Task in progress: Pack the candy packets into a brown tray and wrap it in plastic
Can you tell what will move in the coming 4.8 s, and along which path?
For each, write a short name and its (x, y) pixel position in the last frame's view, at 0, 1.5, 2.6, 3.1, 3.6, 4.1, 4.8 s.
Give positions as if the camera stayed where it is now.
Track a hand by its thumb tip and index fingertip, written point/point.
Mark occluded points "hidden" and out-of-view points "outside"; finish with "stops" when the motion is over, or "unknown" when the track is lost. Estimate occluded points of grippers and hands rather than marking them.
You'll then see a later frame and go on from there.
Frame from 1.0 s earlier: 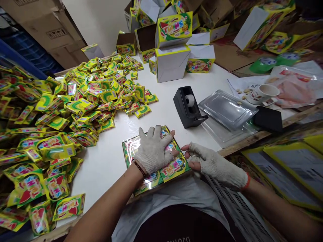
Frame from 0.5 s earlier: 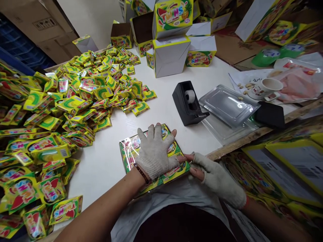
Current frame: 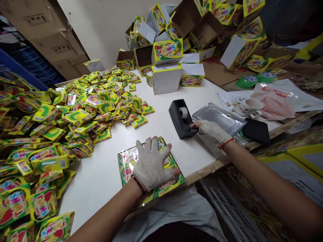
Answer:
plastic-wrapped tray of candy packets: (150, 171) (151, 170) (148, 147) (147, 146) stops
left hand: (179, 169)/(170, 145) (170, 158)/(169, 144) (148, 174)/(139, 155) (134, 168)/(131, 176) (134, 171)/(131, 177) (130, 176)/(130, 182) (139, 176)/(141, 179)
right hand: (193, 120)/(193, 126) (172, 161)/(177, 159) (169, 157)/(156, 149) (160, 161)/(148, 161) (149, 170)/(139, 167) (147, 179)/(135, 171) (150, 160)/(141, 146)

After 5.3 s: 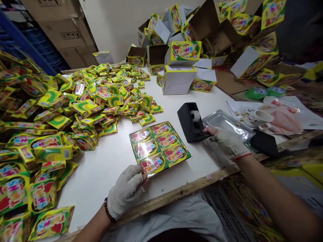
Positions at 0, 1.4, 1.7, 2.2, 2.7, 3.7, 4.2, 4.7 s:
plastic-wrapped tray of candy packets: (159, 148) (160, 147) (160, 147) (156, 141) (156, 142) (157, 145) (159, 144) (159, 141)
left hand: (145, 176)/(147, 177) (152, 183)/(158, 172) (160, 171)/(158, 175) (132, 141)/(133, 145) (144, 164)/(141, 169) (138, 173)/(141, 171) (138, 171)/(142, 175) (149, 170)/(153, 173)
right hand: (205, 127)/(203, 132) (160, 174)/(165, 187) (164, 168)/(166, 179) (168, 139)/(172, 127) (161, 165)/(153, 158) (210, 131)/(208, 126) (212, 135)/(212, 136) (186, 155)/(188, 164)

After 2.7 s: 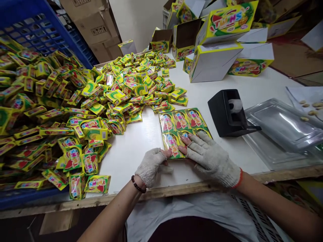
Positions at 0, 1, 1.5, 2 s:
left hand: (173, 151)/(168, 156) (164, 159)/(168, 157) (164, 157)/(169, 161) (176, 158)/(180, 161)
right hand: (188, 155)/(180, 148) (259, 123)/(256, 117) (262, 128)/(260, 129) (222, 147)/(223, 158)

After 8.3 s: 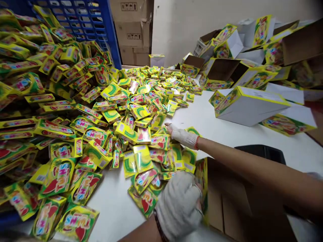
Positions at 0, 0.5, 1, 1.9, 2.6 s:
brown cardboard tray with yellow printed sides: (237, 202) (242, 209) (241, 223) outside outside
left hand: (197, 200)/(200, 196) (204, 155)/(203, 145) (188, 174)/(188, 158) outside/(159, 211) (159, 198)/(151, 176)

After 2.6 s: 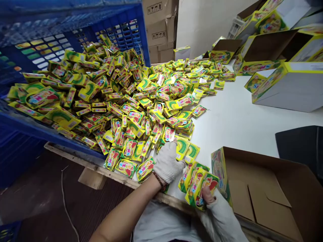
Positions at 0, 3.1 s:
brown cardboard tray with yellow printed sides: (265, 195) (276, 202)
left hand: (183, 158)/(177, 144) (223, 187)/(212, 169)

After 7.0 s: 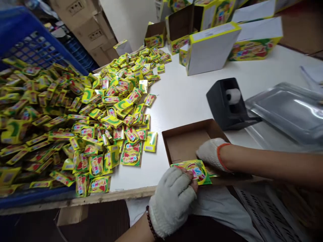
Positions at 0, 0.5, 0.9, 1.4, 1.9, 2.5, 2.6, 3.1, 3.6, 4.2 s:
stack of yellow candy packets: hidden hidden hidden (132, 137) (137, 147) (141, 175) (145, 169) (139, 157) (140, 156) (143, 162)
left hand: (194, 191)/(201, 186) (154, 150)/(147, 143) (135, 141)/(143, 141) (127, 148)/(131, 145) (136, 166)/(129, 153) (131, 148)/(134, 146) (134, 153)/(131, 149) (134, 160)/(138, 157) (123, 145)/(124, 143) (131, 150)/(131, 153)

